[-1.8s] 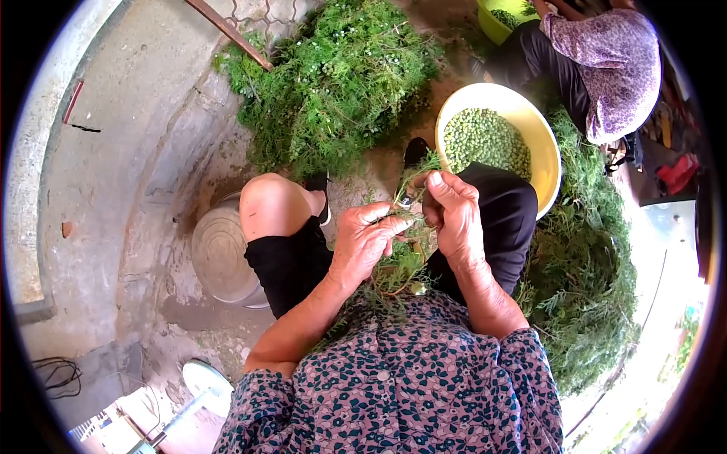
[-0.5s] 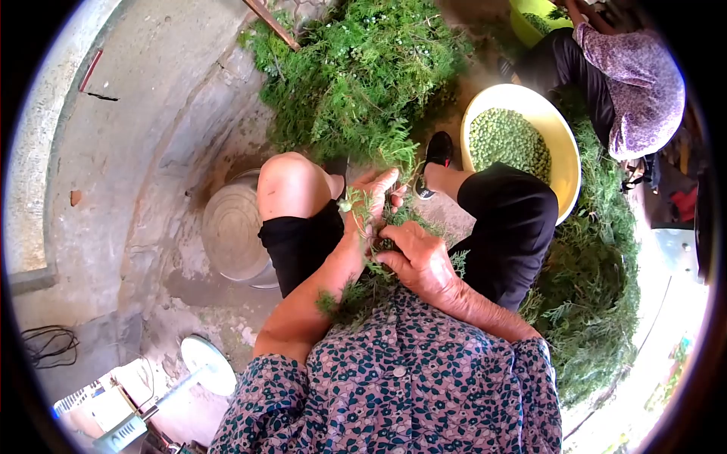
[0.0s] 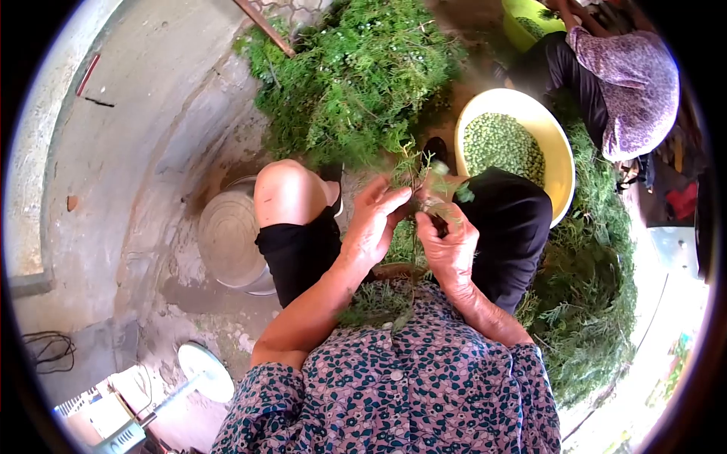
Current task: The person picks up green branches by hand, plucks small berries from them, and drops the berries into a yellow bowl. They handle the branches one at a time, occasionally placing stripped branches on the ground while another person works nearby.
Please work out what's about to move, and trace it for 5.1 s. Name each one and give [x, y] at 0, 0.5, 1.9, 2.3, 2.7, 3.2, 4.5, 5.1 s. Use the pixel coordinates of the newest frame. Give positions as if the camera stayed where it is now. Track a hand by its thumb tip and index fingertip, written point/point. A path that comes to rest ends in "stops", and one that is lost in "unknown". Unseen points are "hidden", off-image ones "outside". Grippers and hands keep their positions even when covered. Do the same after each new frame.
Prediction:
leafy green cypress branch: [407, 210] [415, 192] [410, 168] [456, 144] [389, 153] [363, 152] [425, 194] hidden
left hand: [405, 188]/[408, 172] [409, 197]/[412, 187] [376, 119]/[395, 123] [426, 198]/[425, 188] [399, 180]/[400, 175] [353, 161]/[350, 157] [398, 164]/[400, 157] [345, 104]/[345, 95]
right hand: [422, 214]/[432, 212] [437, 189]/[444, 181] [415, 201]/[412, 204] [456, 161]/[449, 171] [408, 204]/[412, 210] [403, 227]/[401, 221] [460, 236]/[463, 237] [588, 272]/[590, 266]

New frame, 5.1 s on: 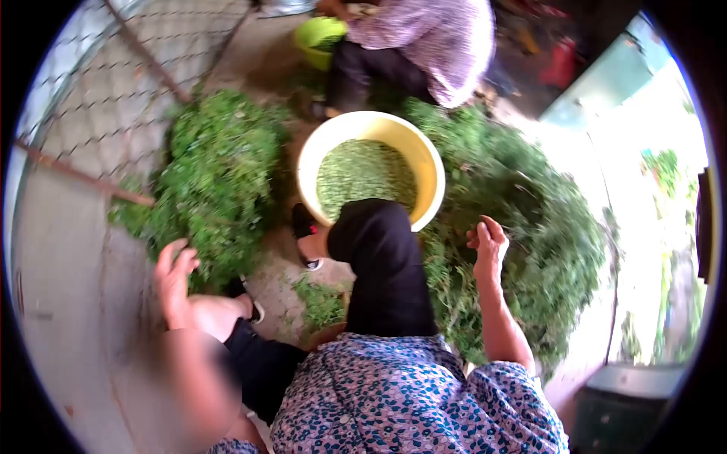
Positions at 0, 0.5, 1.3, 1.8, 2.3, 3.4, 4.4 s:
left hand: [189, 251]/[186, 242] [215, 271]/[208, 260] [221, 278]/[213, 265] [215, 246]/[221, 246] [252, 237]/[253, 233] [265, 245]/[261, 241] [270, 249]/[266, 241]
right hand: [482, 224]/[481, 217] [141, 285]/[133, 300] outside [181, 245]/[179, 242] [191, 262]/[191, 257] [192, 271]/[193, 264] [197, 264]/[195, 262]

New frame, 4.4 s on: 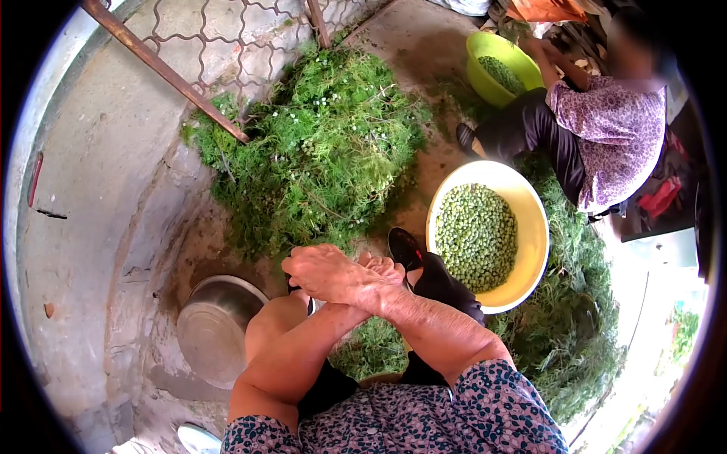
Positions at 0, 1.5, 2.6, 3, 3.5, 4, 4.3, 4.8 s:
left hand: [380, 281]/[379, 270] [398, 290]/[397, 266] [401, 286]/[394, 268] [396, 286]/[397, 270] [399, 290]/[398, 267] [402, 290]/[399, 264] [401, 288]/[395, 267] [384, 263]/[385, 248]
right hand: [304, 281]/[301, 276] [303, 278]/[303, 268] [303, 280]/[302, 272] [307, 282]/[303, 271] [314, 269]/[324, 263] [298, 279]/[305, 264] [302, 277]/[317, 269] [335, 312]/[321, 273]

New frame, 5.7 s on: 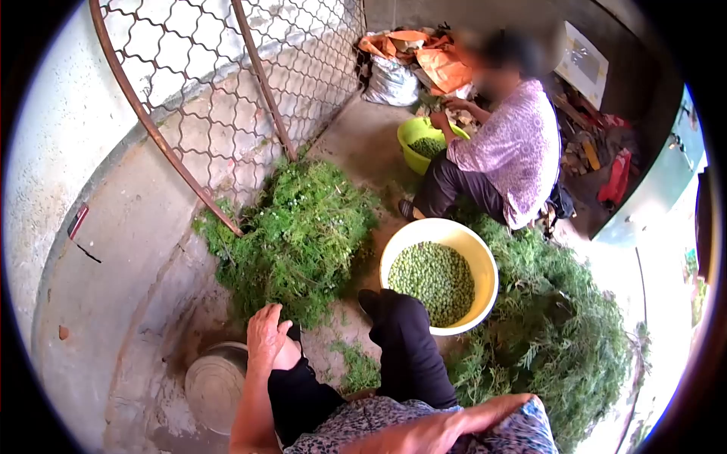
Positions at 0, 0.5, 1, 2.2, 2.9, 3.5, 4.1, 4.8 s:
green cypress sprig with pale berries: hidden hidden hidden hidden hidden hidden [270, 259] [262, 236]
left hand: [289, 325]/[279, 307] [295, 327]/[286, 312] [291, 324]/[279, 307] [297, 318]/[287, 298] [232, 252]/[234, 253] [219, 247]/[220, 247] [235, 243]/[237, 244] [267, 233]/[264, 231]
right hand: outside/[334, 451] [375, 338]/[359, 322] [381, 428]/[321, 411] [445, 206]/[437, 203] [335, 270]/[339, 268] [291, 272]/[298, 270] [268, 246]/[265, 241] [286, 231]/[286, 223]

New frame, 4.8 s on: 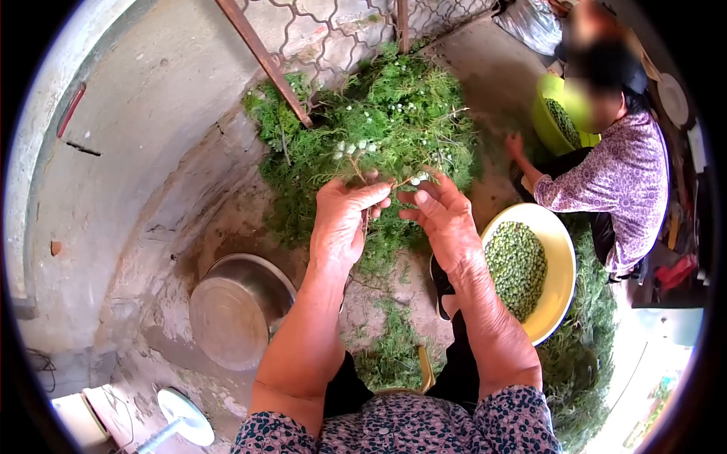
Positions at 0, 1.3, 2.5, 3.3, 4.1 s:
green cypress sprig with pale berries: [370, 182] [435, 187] stops
left hand: [384, 184]/[376, 174] [439, 196]/[436, 206] [458, 206]/[455, 206] [447, 198]/[442, 203] [447, 200]/[444, 210]
right hand: [420, 191]/[418, 170] [460, 191]/[451, 188] [494, 183]/[493, 174] [469, 200]/[472, 193] [479, 199]/[474, 190]

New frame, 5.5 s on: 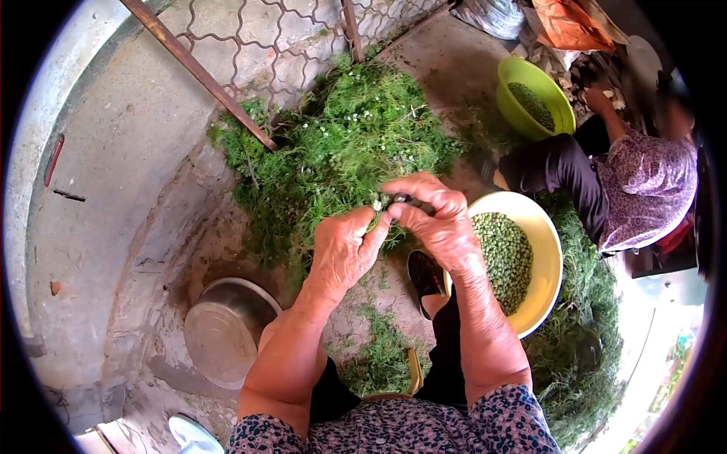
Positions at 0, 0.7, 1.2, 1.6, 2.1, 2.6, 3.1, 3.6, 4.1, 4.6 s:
green cypress sprig with pale berries: [370, 213] [377, 207] [388, 216] [373, 217] [371, 209] [371, 207] [371, 206] [365, 206] [367, 226] [395, 316]
handful of small green berries: [411, 203] [430, 186] [419, 198] [411, 208] [427, 214] [400, 202] [407, 212] [402, 213] [479, 222] hidden
left hand: [389, 216]/[366, 232] [381, 215]/[374, 227] [388, 223]/[388, 230] [389, 220]/[381, 225] [360, 206]/[357, 199] [373, 205]/[372, 204] [369, 206]/[367, 199] [371, 210]/[372, 205] [369, 223]/[370, 221] [394, 321]/[401, 308]
right hand: [392, 212]/[389, 190] [436, 180]/[431, 176] [416, 193]/[406, 181] [388, 219]/[394, 202] [427, 182]/[422, 178] [393, 206]/[395, 193] [406, 194]/[404, 188] [385, 211]/[386, 206] [473, 209]/[474, 203] [547, 294]/[549, 283]

